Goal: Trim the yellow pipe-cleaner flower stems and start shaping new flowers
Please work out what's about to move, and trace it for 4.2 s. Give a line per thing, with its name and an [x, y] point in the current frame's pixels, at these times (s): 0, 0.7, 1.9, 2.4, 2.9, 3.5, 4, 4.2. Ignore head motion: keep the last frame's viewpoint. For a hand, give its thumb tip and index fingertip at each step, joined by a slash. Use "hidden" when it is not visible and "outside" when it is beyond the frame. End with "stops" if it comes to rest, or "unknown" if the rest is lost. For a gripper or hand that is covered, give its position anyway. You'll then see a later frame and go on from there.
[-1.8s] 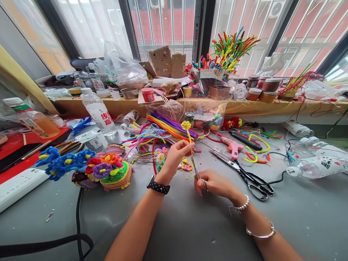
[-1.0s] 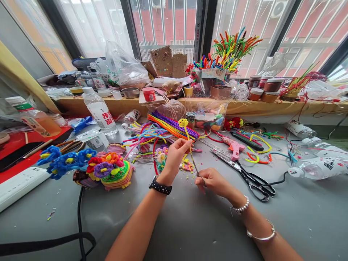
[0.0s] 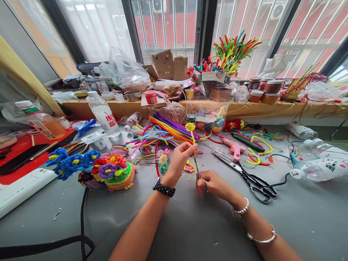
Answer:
small metal scissors: [198, 173] [198, 174] [196, 174] [198, 173] [211, 160] [214, 160] [198, 171] [198, 172]
left hand: [197, 145]/[195, 153] [196, 145]/[195, 151] [195, 145]/[195, 151] [193, 143]/[193, 150] [197, 145]/[198, 151] [196, 146]/[197, 145] stops
right hand: [197, 180]/[202, 197] [198, 179]/[199, 198] [192, 179]/[200, 196] [192, 178]/[202, 194] [201, 165]/[196, 175] [200, 166]/[197, 172] [201, 179]/[195, 199] [200, 183]/[197, 199]

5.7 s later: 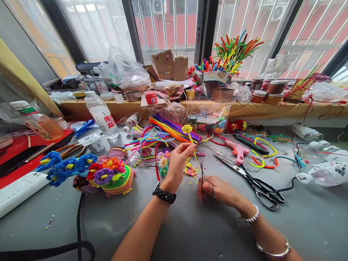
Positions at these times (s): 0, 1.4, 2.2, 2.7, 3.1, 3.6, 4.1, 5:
yellow pipe-cleaner flower with stem: [190, 137] [192, 138] [198, 139] [194, 138] [189, 138] [192, 138] [195, 134] [197, 131]
small metal scissors: [203, 175] [202, 175] [202, 178] [201, 176] [205, 173] [217, 164] [220, 161] [210, 163]
left hand: [194, 146]/[195, 147] [196, 146]/[197, 148] [201, 149]/[201, 151] [197, 148]/[199, 148] [193, 145]/[194, 147] [197, 147]/[197, 149] [205, 153]/[204, 152] [199, 151]/[200, 150]
right hand: [202, 182]/[200, 202] [202, 183]/[202, 206] [198, 186]/[206, 207] [196, 184]/[206, 205] [198, 179]/[208, 202] [202, 170]/[204, 180] [212, 164]/[203, 179] [207, 169]/[208, 183]

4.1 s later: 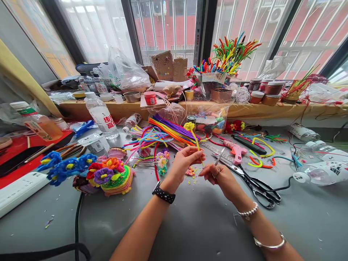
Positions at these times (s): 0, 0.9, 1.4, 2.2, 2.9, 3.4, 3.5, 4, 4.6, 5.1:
yellow pipe-cleaner flower with stem: [194, 135] [195, 132] [188, 130] [190, 130] [193, 132] [192, 131] [191, 130] [188, 131] [192, 132] [188, 131]
small metal scissors: [217, 161] [208, 162] [198, 173] [196, 177] stops
left hand: [203, 153]/[202, 152] [197, 151]/[198, 150] [193, 147]/[192, 146] [194, 148]/[194, 146] [195, 148]/[197, 147] [194, 147]/[195, 146] [193, 147]/[194, 146] [193, 147]/[193, 147] [195, 149]/[195, 150] [192, 146]/[193, 147]
right hand: [209, 164]/[201, 179] [205, 169]/[206, 183] [194, 184]/[192, 191] [194, 188]/[195, 198] [194, 186]/[195, 196] [193, 183]/[198, 196] [193, 183]/[199, 195] [193, 189]/[195, 195] [194, 188]/[198, 195] [193, 185]/[201, 196]

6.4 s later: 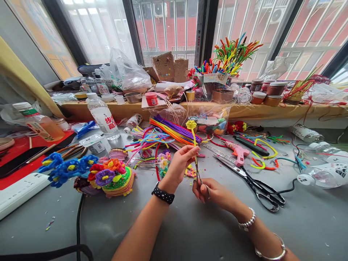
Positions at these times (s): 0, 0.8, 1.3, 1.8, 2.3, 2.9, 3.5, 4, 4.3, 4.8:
yellow pipe-cleaner flower with stem: [194, 134] [191, 133] [191, 133] [188, 133] [187, 134] [191, 136] [189, 135] [186, 135] [187, 134] [183, 134]
left hand: [198, 149]/[198, 151] [196, 148]/[196, 149] [197, 149]/[196, 149] [195, 147]/[194, 148] [194, 148]/[195, 149] [197, 149]/[197, 152] [196, 148]/[195, 152] [194, 147]/[193, 149] [194, 147]/[193, 149] [191, 145]/[190, 148]
right hand: [200, 184]/[200, 200] [200, 182]/[200, 198] [199, 181]/[199, 199] [197, 179]/[203, 196] [201, 180]/[199, 192] [198, 186]/[201, 197] [197, 185]/[201, 197] [195, 182]/[203, 194] [196, 182]/[203, 196] [196, 180]/[207, 193]

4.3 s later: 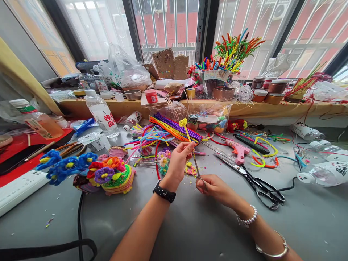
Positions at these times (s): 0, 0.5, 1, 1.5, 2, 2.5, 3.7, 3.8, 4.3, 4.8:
yellow pipe-cleaner flower with stem: [187, 132] [183, 131] [188, 130] [201, 136] [190, 139] [193, 141] [190, 140] [190, 139] [192, 141] [198, 143]
small metal scissors: [198, 174] [200, 171] [208, 164] [223, 160] [219, 162] [201, 175] stops
left hand: [194, 144]/[194, 147] [192, 143]/[190, 146] [196, 146]/[197, 147] [207, 154]/[209, 155] [192, 143]/[195, 144] [195, 146]/[198, 147] [194, 144]/[195, 144] [193, 144]/[195, 144] [194, 144]/[196, 145] [200, 148]/[203, 151]
right hand: [196, 180]/[203, 193] [196, 178]/[207, 191] [202, 170]/[200, 180] [207, 166]/[208, 168] [204, 170]/[205, 175] [207, 187]/[193, 202] [197, 184]/[206, 203] [197, 184]/[207, 203] [204, 182]/[195, 202] [205, 183]/[198, 201]

